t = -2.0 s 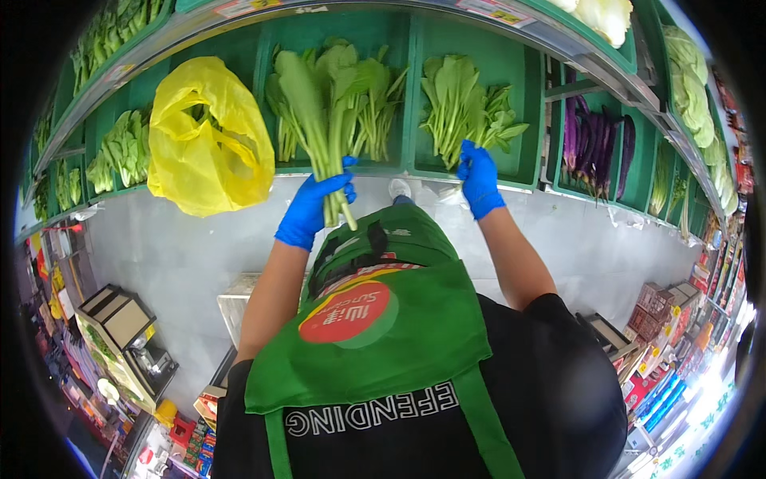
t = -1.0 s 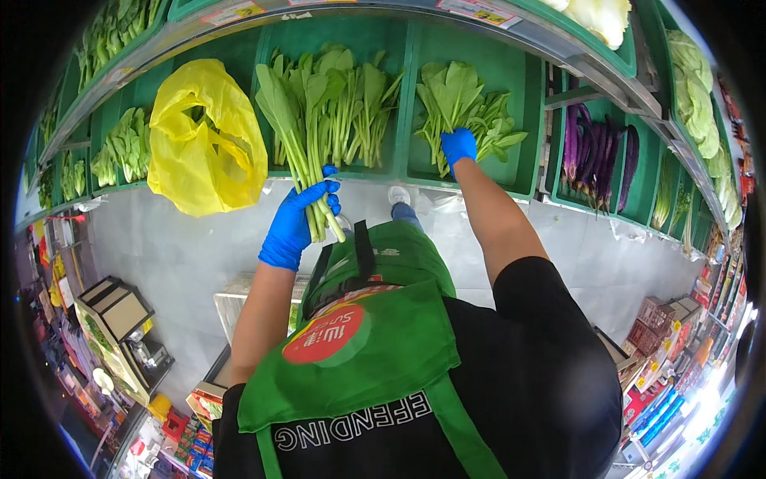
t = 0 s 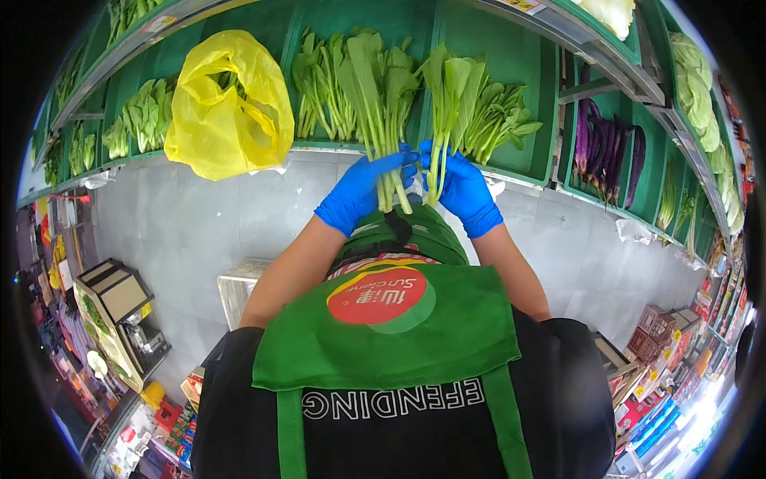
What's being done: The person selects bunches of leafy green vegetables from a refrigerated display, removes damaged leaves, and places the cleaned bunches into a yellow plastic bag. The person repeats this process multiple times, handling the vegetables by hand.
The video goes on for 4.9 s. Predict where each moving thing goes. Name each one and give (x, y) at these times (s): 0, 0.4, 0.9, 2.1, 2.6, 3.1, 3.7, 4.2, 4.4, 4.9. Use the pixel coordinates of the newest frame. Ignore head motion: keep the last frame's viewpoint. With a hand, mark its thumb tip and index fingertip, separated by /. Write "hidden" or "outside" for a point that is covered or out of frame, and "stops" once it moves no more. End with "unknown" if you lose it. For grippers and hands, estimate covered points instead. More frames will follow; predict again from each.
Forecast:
bunch of leafy greens: (378, 114) (358, 113) (342, 114) (305, 116) (220, 242) (248, 399) (245, 410) (266, 254) (347, 116) (395, 79)
large green leaf: hidden hidden (439, 112) (385, 98) (239, 193) (212, 345) (230, 355) (247, 364) hidden hidden
left hand: (399, 156)/(408, 148) (383, 152)/(388, 146) (375, 148)/(378, 140) (350, 156)/(350, 134) (290, 237)/(286, 214) (273, 361)/(270, 354) (271, 385)/(268, 371) (318, 282)/(320, 255) (365, 171)/(370, 154) (396, 121)/(395, 121)
right hand: (447, 153)/(427, 141) (396, 151)/(399, 145) (387, 155)/(392, 142) (390, 152)/(378, 146) (311, 222)/(301, 221) (273, 327)/(271, 325) (253, 378)/(261, 369) (290, 252)/(285, 244) (408, 164)/(401, 140) (502, 167)/(498, 160)

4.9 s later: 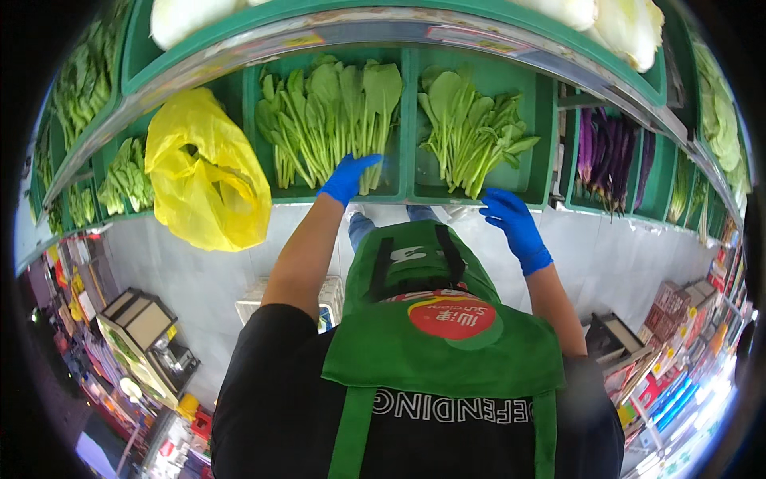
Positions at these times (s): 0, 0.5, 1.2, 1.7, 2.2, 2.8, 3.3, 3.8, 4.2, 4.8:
bunch of leafy greens: hidden hidden (470, 137) (336, 154) (307, 179) (384, 168) (313, 167) (302, 187) (300, 180) (318, 168)
left hand: (377, 157)/(378, 153) (361, 181)/(347, 174) (363, 183)/(342, 154) (366, 182)/(382, 178) (347, 201)/(361, 194) (406, 204)/(415, 198) (340, 171)/(352, 163) (329, 194)/(342, 187) (324, 188)/(337, 180) (342, 180)/(356, 174)
right hand: (494, 205)/(490, 193) (438, 160)/(448, 157) (461, 198)/(446, 181) (397, 202)/(400, 198) (453, 168)/(460, 166) (404, 229)/(399, 218) (448, 186)/(448, 181) (453, 167)/(471, 159) (496, 172)/(495, 174) (461, 163)/(479, 157)

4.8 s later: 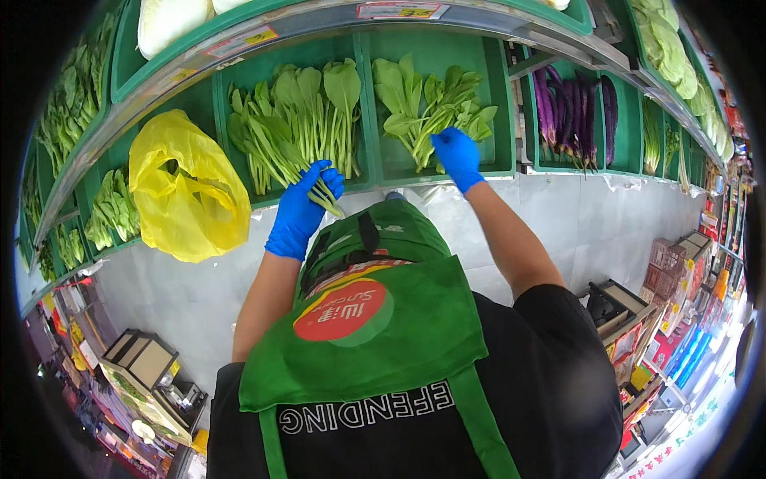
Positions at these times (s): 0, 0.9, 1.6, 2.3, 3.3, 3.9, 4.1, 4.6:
bunch of leafy greens: (291, 162) (332, 147) (294, 176) (300, 167) (360, 148) (332, 152) (314, 148) (291, 126)
left hand: (314, 169)/(326, 163) (352, 163)/(366, 156) (319, 188)/(331, 184) (325, 185)/(338, 181) (379, 176)/(390, 167) (340, 182)/(357, 174) (325, 185)/(347, 173) (286, 141)/(300, 135)
right hand: (426, 145)/(444, 138) (433, 169)/(419, 159) (423, 137)/(436, 134) (419, 131)/(429, 131) (419, 202)/(416, 194) (349, 215)/(354, 203) (337, 218)/(347, 210) (396, 216)/(400, 209)

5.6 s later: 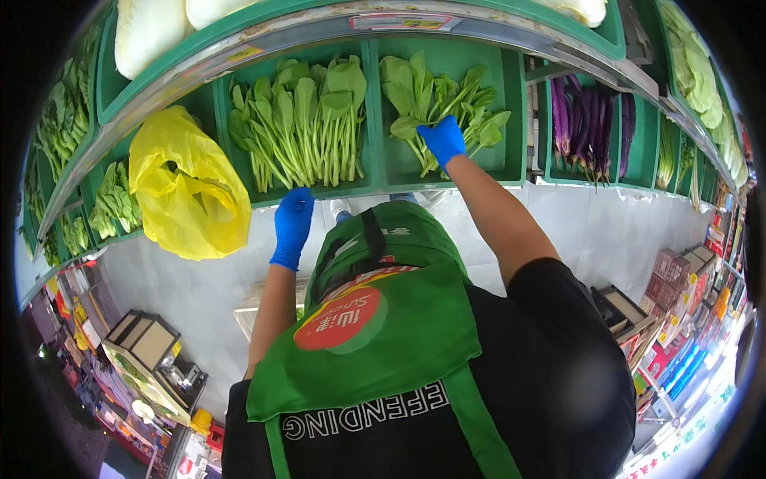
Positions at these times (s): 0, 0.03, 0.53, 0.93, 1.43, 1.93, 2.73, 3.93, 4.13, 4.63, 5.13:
bunch of leafy greens: hidden hidden (448, 123) (400, 132) (337, 125) (298, 131) (299, 136) (282, 179) (279, 183) (305, 170) (325, 177)
small bunch of leafy stalks: hidden hidden hidden hidden hidden hidden hidden (452, 122) (452, 122) (474, 135) (415, 149)
left hand: (308, 198)/(303, 192) (311, 200)/(308, 194) (329, 187)/(335, 176) (389, 177)/(395, 160) (352, 178)/(365, 157) (319, 173)/(342, 152) (326, 178)/(340, 156) (297, 191)/(307, 169) (296, 202)/(308, 178) (319, 192)/(336, 173) (334, 184)/(356, 168)
right hand: (423, 132)/(437, 131) (422, 127)/(438, 125) (441, 148)/(438, 132) (405, 171)/(393, 154) (364, 180)/(359, 165) (348, 199)/(345, 179) (336, 228)/(330, 220) (482, 143)/(495, 141) (442, 157)/(459, 154) (466, 176)/(462, 163) (413, 202)/(401, 187)

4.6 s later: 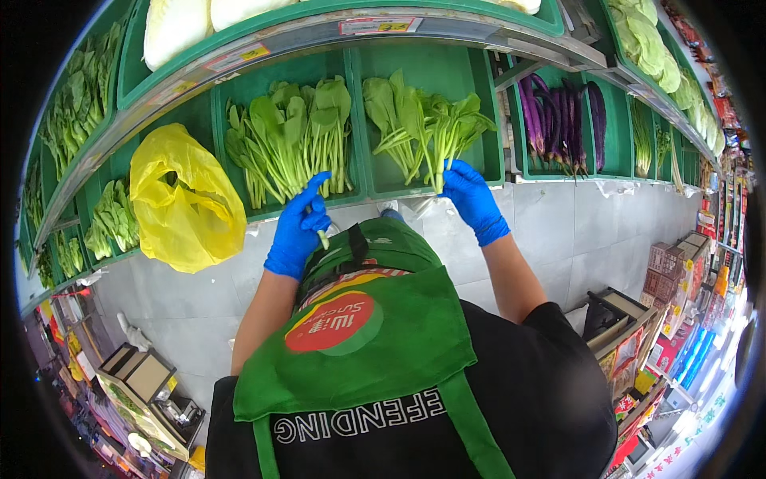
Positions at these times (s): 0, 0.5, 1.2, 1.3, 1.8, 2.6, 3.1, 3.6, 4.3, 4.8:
bunch of leafy greens: (297, 174) (315, 178) (280, 161) (285, 158) (338, 140) (319, 167) (301, 166) (334, 181) (324, 198) (292, 210)
small bunch of leafy stalks: (450, 138) (395, 146) (433, 106) (443, 109) (404, 124) hidden hidden hidden hidden hidden
left hand: (310, 192)/(325, 177) (323, 182)/(343, 170) (307, 180)/(327, 163) (310, 178)/(329, 162) (356, 169)/(363, 158) (336, 192)/(336, 174) (315, 186)/(314, 171) (328, 204)/(337, 192) (319, 223)/(327, 223) (308, 229)/(315, 221)
right hand: (445, 175)/(441, 164) (396, 196)/(385, 183) (446, 149)/(437, 134) (456, 145)/(451, 130) (373, 193)/(371, 173) (365, 193)/(359, 191) (421, 157)/(429, 145) (357, 159)/(357, 142) (369, 167)/(367, 160) (383, 140)/(384, 145)

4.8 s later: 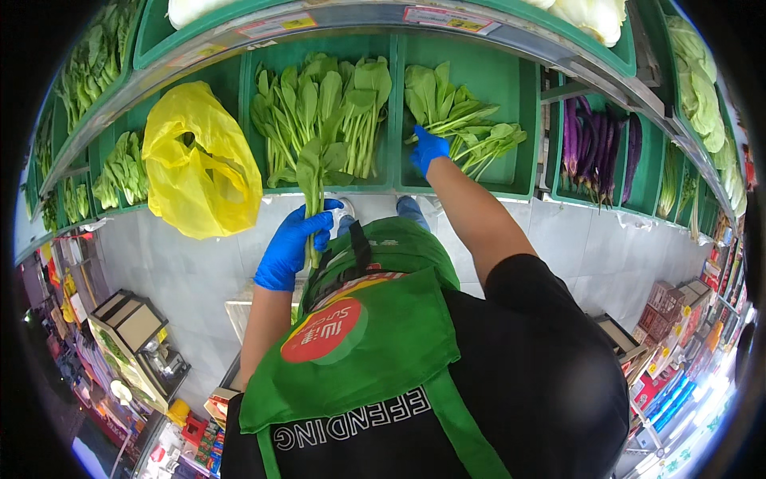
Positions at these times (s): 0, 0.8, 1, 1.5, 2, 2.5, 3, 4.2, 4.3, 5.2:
bunch of leafy greens: (315, 192) (354, 169) (368, 148) (318, 163) (304, 167) (311, 163) (312, 161) (342, 147) stops
small bunch of leafy stalks: hidden hidden (432, 117) (432, 117) (441, 112) (441, 113) (452, 119) (399, 136) (401, 136) (421, 137)
left hand: (330, 215)/(337, 205) (369, 171)/(385, 167) (376, 187)/(386, 182) (328, 185)/(341, 180) (317, 195)/(329, 189) (323, 186)/(335, 180) (326, 189)/(339, 178) (359, 164)/(367, 153) (361, 166)/(368, 154) (357, 162)/(367, 147)
right hand: (417, 129)/(417, 134) (413, 205)/(403, 200) (380, 211)/(390, 201) (441, 168)/(446, 166) (449, 155)/(455, 150) (432, 156)/(453, 145) (442, 140)/(436, 134) (397, 177)/(393, 162) (397, 177)/(392, 161) (405, 174)/(398, 152)

